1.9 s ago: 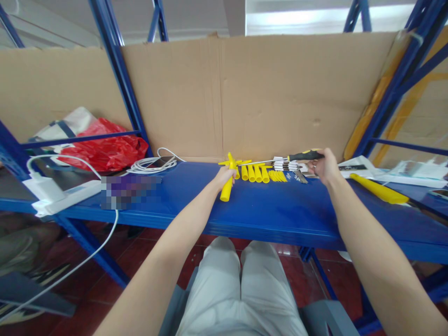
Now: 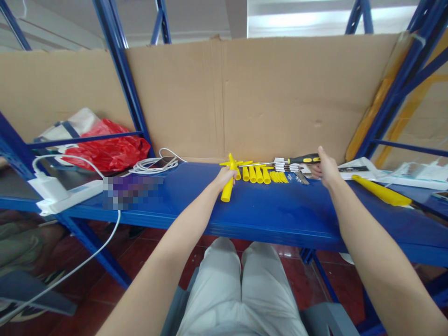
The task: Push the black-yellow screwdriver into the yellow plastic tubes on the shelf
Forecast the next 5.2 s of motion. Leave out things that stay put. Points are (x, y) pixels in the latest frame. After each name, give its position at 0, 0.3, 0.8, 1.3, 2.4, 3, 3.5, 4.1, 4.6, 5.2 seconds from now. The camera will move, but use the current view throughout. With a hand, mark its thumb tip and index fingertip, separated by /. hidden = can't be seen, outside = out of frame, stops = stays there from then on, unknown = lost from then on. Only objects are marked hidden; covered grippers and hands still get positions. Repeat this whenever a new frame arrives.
black-yellow screwdriver: (295, 160) (295, 159) (295, 160) (294, 161) (297, 161) (275, 174) (279, 183) stops
yellow plastic scraper with tube handle: (230, 180) (229, 180) (229, 180) (229, 180) (230, 180) (237, 177) (267, 180) stops
left hand: (235, 177)/(238, 173) (236, 177)/(239, 173) (236, 177)/(239, 173) (236, 177)/(238, 173) (236, 178)/(239, 173) (244, 176)/(245, 170) (274, 178)/(277, 173) (278, 183)/(281, 177) (277, 184)/(282, 180) (276, 182)/(278, 177)
right hand: (314, 145)/(316, 156) (313, 147)/(313, 155) (313, 145)/(316, 155) (314, 145)/(313, 156) (315, 152)/(319, 155) (286, 170)/(289, 169) (276, 176)/(280, 175) (280, 171)/(284, 170) (277, 172)/(282, 172) (301, 179)/(301, 179)

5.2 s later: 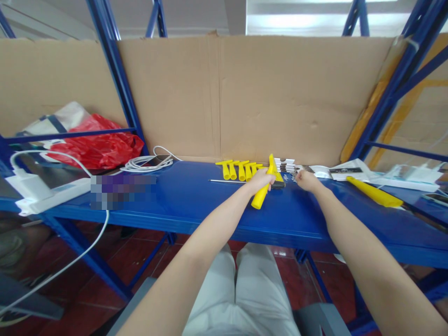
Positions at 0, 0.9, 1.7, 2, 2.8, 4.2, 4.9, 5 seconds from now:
black-yellow screwdriver: (275, 184) (275, 184) (275, 184) (275, 184) (263, 178) (285, 169) (299, 161) (298, 161)
yellow plastic scraper with tube handle: (265, 183) hidden (234, 176) (235, 177) (234, 179) (234, 179) (233, 183) (233, 182)
right hand: (297, 180)/(297, 180) (295, 176)/(293, 177) (291, 182)/(284, 182) (286, 175)/(285, 179) (277, 186)/(281, 176) (303, 152)/(306, 162) (328, 155)/(325, 156) (326, 154)/(324, 156)

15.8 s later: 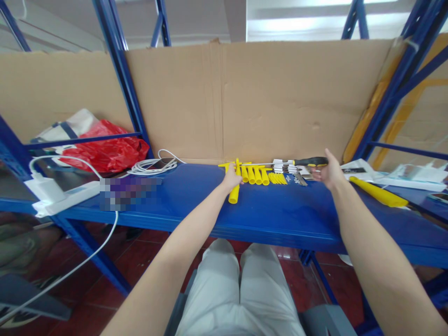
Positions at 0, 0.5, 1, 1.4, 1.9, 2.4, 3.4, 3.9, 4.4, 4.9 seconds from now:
black-yellow screwdriver: (298, 162) (299, 161) (301, 166) (280, 172) (257, 182) (260, 185) stops
yellow plastic scraper with tube handle: (235, 183) (236, 181) (236, 179) (237, 179) (243, 182) (248, 188) (246, 182) (248, 181) (279, 176) (282, 175)
left hand: (242, 180)/(240, 166) (242, 178)/(239, 162) (241, 177)/(239, 160) (242, 177)/(240, 159) (251, 181)/(252, 163) (258, 187)/(265, 168) (253, 181)/(254, 161) (255, 179)/(255, 160) (289, 174)/(289, 168) (294, 173)/(291, 168)
right hand: (321, 147)/(317, 159) (321, 153)/(319, 158) (321, 156)/(321, 159) (291, 165)/(292, 167) (267, 186)/(266, 183) (266, 172)/(266, 172) (288, 170)/(287, 172) (300, 183)/(300, 184) (307, 173)/(304, 175) (307, 170)/(304, 171)

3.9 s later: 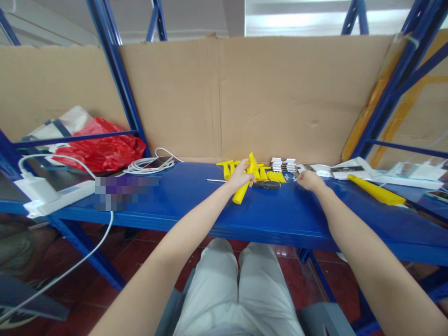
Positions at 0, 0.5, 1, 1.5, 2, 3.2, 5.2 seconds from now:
yellow plastic scraper with tube handle: (246, 180) (277, 175) (280, 174) (260, 173) (255, 178) stops
thin metal blade: hidden hidden hidden (282, 174) (279, 175) (300, 178) hidden
left hand: (254, 178)/(253, 159) (288, 173)/(288, 167) (292, 172)/(290, 167) (257, 174)/(275, 169) (253, 181)/(271, 175) stops
right hand: (299, 182)/(298, 183) (305, 171)/(302, 173) (306, 168)/(303, 169) (277, 174)/(282, 176) (276, 175)/(285, 176) (295, 177)/(301, 179) unknown

